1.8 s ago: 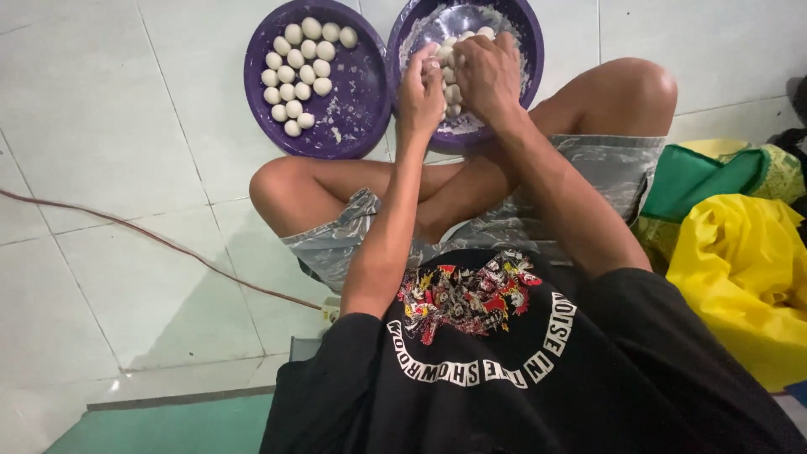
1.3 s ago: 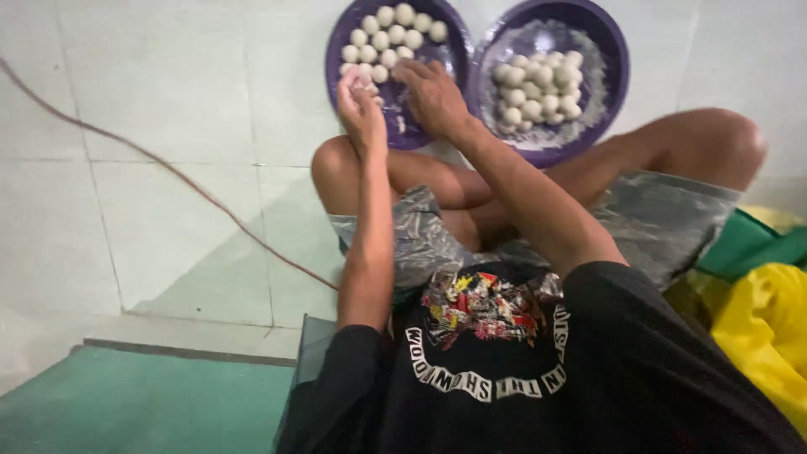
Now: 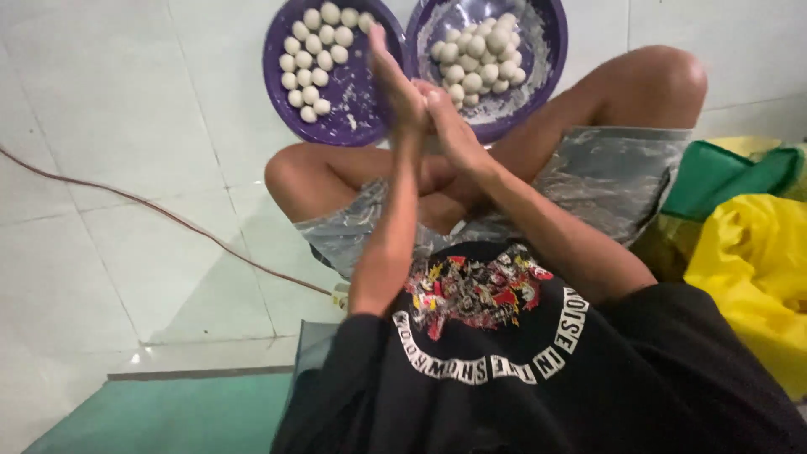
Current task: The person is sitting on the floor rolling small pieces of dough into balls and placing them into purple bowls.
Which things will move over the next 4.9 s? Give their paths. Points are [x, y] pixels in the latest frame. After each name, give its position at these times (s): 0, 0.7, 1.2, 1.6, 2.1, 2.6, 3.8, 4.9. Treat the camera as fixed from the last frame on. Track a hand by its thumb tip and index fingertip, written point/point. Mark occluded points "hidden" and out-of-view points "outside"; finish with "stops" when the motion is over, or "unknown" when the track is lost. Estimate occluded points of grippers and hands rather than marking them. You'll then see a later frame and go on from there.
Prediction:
small white dough ball: [422, 101] [452, 63] hidden hidden hidden hidden hidden hidden
small white dough ball: [322, 107] [322, 107] [322, 107] [319, 106] [372, 110] [430, 115] hidden hidden
left hand: [400, 61]/[377, 28] [427, 68]/[430, 48] [244, 108]/[256, 79] [240, 98]/[251, 68] [397, 90]/[388, 39] [386, 62]/[390, 20] [320, 84]/[316, 56] [336, 70]/[331, 26]
right hand: [434, 96]/[413, 86] [457, 71]/[450, 50] [331, 114]/[311, 95] [317, 110]/[310, 100] [384, 79]/[371, 81] [441, 96]/[418, 84] [361, 111]/[343, 92] [369, 96]/[358, 89]

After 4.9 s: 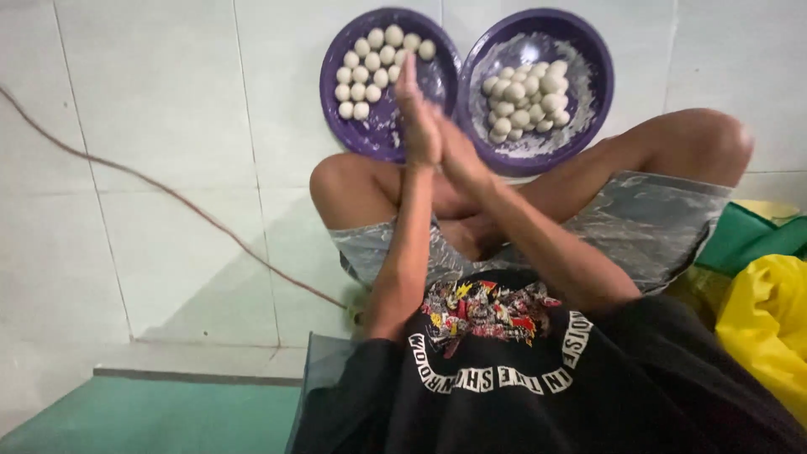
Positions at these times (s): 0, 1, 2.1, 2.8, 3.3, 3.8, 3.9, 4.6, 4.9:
small white dough ball: hidden hidden hidden [495, 164] [529, 134] hidden hidden hidden hidden
small white dough ball: [361, 111] [361, 111] [361, 111] [361, 111] [361, 111] [361, 111] [366, 113] [401, 131] [425, 136]
left hand: [409, 92]/[408, 55] [510, 152]/[499, 120] [546, 148]/[553, 110] [473, 128]/[477, 95] [522, 130]/[523, 113] [451, 108]/[452, 92] [406, 103]/[406, 87] [348, 98]/[348, 80] [468, 112]/[468, 80]
right hand: [436, 118]/[422, 112] [515, 169]/[491, 170] [556, 164]/[530, 148] [508, 167]/[495, 179] [541, 141]/[554, 116] [491, 125]/[485, 107] [456, 134]/[442, 115] [403, 133]/[399, 118] [474, 130]/[461, 105]

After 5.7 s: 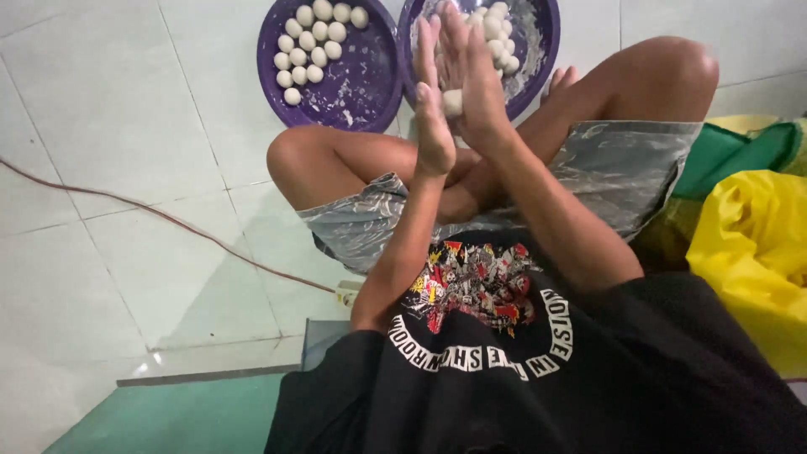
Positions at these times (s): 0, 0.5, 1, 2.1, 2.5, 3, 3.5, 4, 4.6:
small white dough ball: [453, 102] [431, 128] [455, 119] [452, 90] [463, 73] hidden hidden hidden hidden
small white dough ball: [333, 49] [333, 49] [333, 49] [333, 49] [333, 49] hidden hidden hidden [447, 100]
left hand: [425, 88]/[425, 27] [397, 84]/[397, 18] [438, 103]/[430, 43] [462, 95]/[446, 77] [464, 82]/[445, 49] [342, 82]/[333, 55] [304, 73]/[301, 48] [359, 62]/[357, 18] [398, 52]/[402, 5]
right hand: [442, 78]/[421, 57] [440, 87]/[423, 63] [460, 80]/[436, 39] [535, 22]/[509, 1] [535, 36]/[508, 19] [424, 51]/[415, 32] [352, 80]/[346, 64] [393, 95]/[371, 104] [452, 104]/[430, 84]

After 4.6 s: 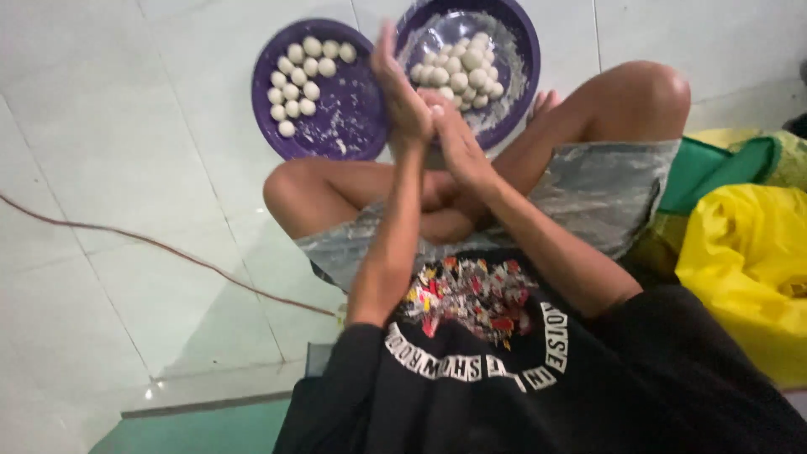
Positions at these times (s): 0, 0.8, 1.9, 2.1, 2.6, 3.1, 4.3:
small white dough ball: [435, 112] [449, 69] hidden hidden hidden hidden hidden
small white dough ball: [347, 52] [347, 52] hidden hidden [421, 119] [444, 78] hidden
left hand: [387, 69]/[389, 27] [421, 79]/[426, 56] [359, 88]/[339, 53] [364, 107]/[344, 73] [415, 105]/[400, 64] [453, 85]/[441, 64] [289, 113]/[283, 93]
right hand: [439, 114]/[418, 97] [455, 76]/[449, 52] [360, 113]/[344, 108] [389, 96]/[373, 83] [431, 79]/[414, 71] [520, 45]/[492, 27] [330, 114]/[305, 94]

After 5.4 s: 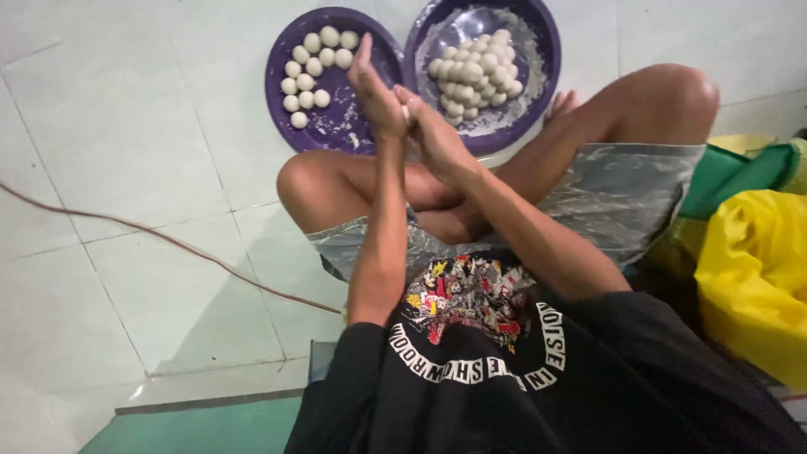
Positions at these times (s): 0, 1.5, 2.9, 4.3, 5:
small white dough ball: [406, 112] [528, 40] hidden hidden hidden
left hand: [375, 70]/[371, 40] [498, 72]/[501, 32] [485, 69]/[483, 32] [391, 73]/[386, 34] [483, 52]/[474, 25]
right hand: [413, 102]/[394, 92] [532, 47]/[541, 28] [524, 43]/[521, 13] [435, 51]/[407, 64] [532, 85]/[541, 62]

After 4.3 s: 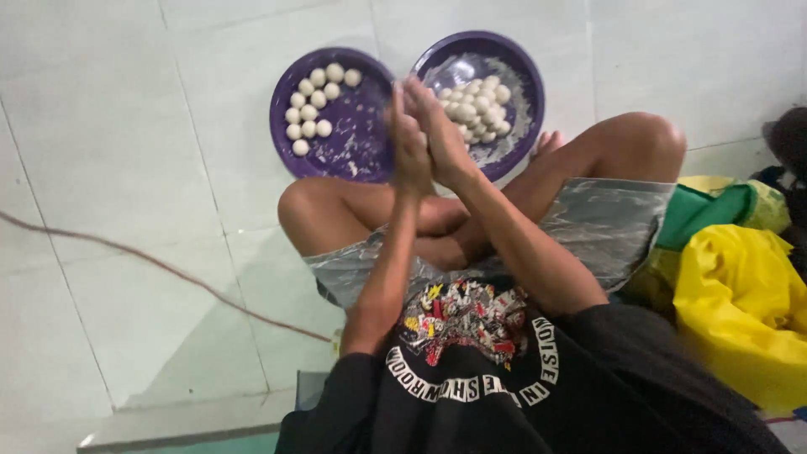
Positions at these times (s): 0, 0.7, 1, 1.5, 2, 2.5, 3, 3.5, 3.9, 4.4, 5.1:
small white dough ball: hidden hidden [533, 93] [506, 101] [504, 98] hidden hidden hidden hidden hidden hidden
small white dough ball: [324, 127] [324, 127] [324, 127] [324, 127] [324, 127] [324, 127] [325, 123] [386, 112] [437, 103] [502, 90] [497, 89]
left hand: [377, 106]/[372, 71] [461, 88]/[453, 64] [491, 118]/[488, 73] [488, 116]/[492, 75] [485, 116]/[492, 74] [383, 96]/[375, 72] [292, 119]/[279, 95] [364, 99]/[350, 72] [449, 95]/[439, 52] [477, 115]/[474, 73] [468, 113]/[468, 74]
right hand: [419, 88]/[392, 98] [507, 118]/[514, 97] [538, 97]/[537, 81] [525, 106]/[512, 102] [522, 102]/[506, 92] [442, 96]/[432, 77] [329, 129]/[329, 115] [383, 103]/[366, 94] [473, 108]/[451, 108] [506, 96]/[509, 75] [505, 85]/[506, 74]

